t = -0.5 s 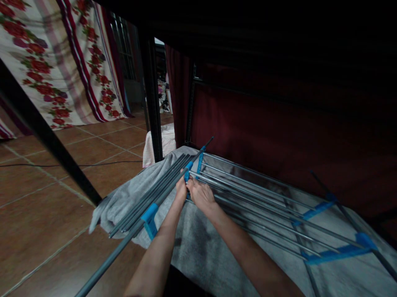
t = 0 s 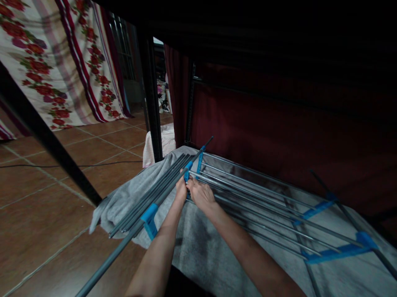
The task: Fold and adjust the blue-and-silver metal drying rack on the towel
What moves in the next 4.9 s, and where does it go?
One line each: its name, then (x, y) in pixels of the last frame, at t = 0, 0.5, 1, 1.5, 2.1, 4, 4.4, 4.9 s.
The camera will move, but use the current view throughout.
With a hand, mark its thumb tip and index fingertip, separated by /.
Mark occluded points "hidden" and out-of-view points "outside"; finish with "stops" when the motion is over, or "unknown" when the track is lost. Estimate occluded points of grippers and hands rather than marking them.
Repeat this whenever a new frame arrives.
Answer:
right hand: (188, 186)/(188, 184) (189, 185)/(189, 181) (191, 186)/(189, 183) (191, 186)/(189, 183) (191, 186)/(189, 184) (190, 185)/(189, 179) (203, 192)/(204, 192) (204, 191)/(205, 193)

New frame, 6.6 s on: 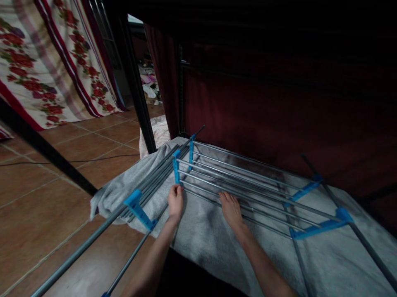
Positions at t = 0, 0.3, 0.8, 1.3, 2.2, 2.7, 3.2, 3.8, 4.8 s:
left hand: (179, 188)/(181, 187) (179, 185)/(177, 178) (179, 182)/(180, 180) (179, 182)/(179, 178) (180, 181)/(181, 180) (180, 181)/(181, 180) (181, 186)/(177, 176) (199, 201)/(202, 194) (205, 198)/(206, 194)
right hand: (223, 200)/(218, 195) (221, 199)/(218, 195) (221, 199)/(217, 195) (221, 199)/(217, 194) (221, 199)/(216, 194) (220, 198)/(216, 193) (234, 211)/(230, 200) (296, 246)/(305, 241) unknown

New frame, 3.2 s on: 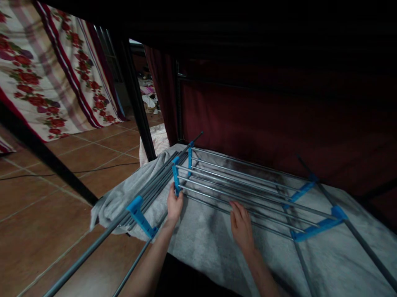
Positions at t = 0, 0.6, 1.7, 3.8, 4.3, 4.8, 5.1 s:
blue-and-silver metal drying rack: (236, 196) (232, 194) (234, 194) (226, 195) stops
left hand: (181, 192)/(176, 183) (199, 207)/(202, 199) (205, 203)/(206, 200) (205, 204)/(207, 203) (189, 202)/(190, 198) (179, 192)/(178, 189) (179, 191)/(178, 190)
right hand: (233, 215)/(229, 204) (298, 248)/(307, 243) unknown

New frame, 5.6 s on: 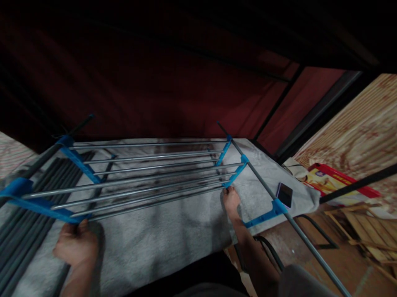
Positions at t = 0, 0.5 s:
left hand: (88, 220)/(85, 229) (86, 216)/(65, 209)
right hand: (227, 191)/(226, 190) (231, 182)/(232, 175)

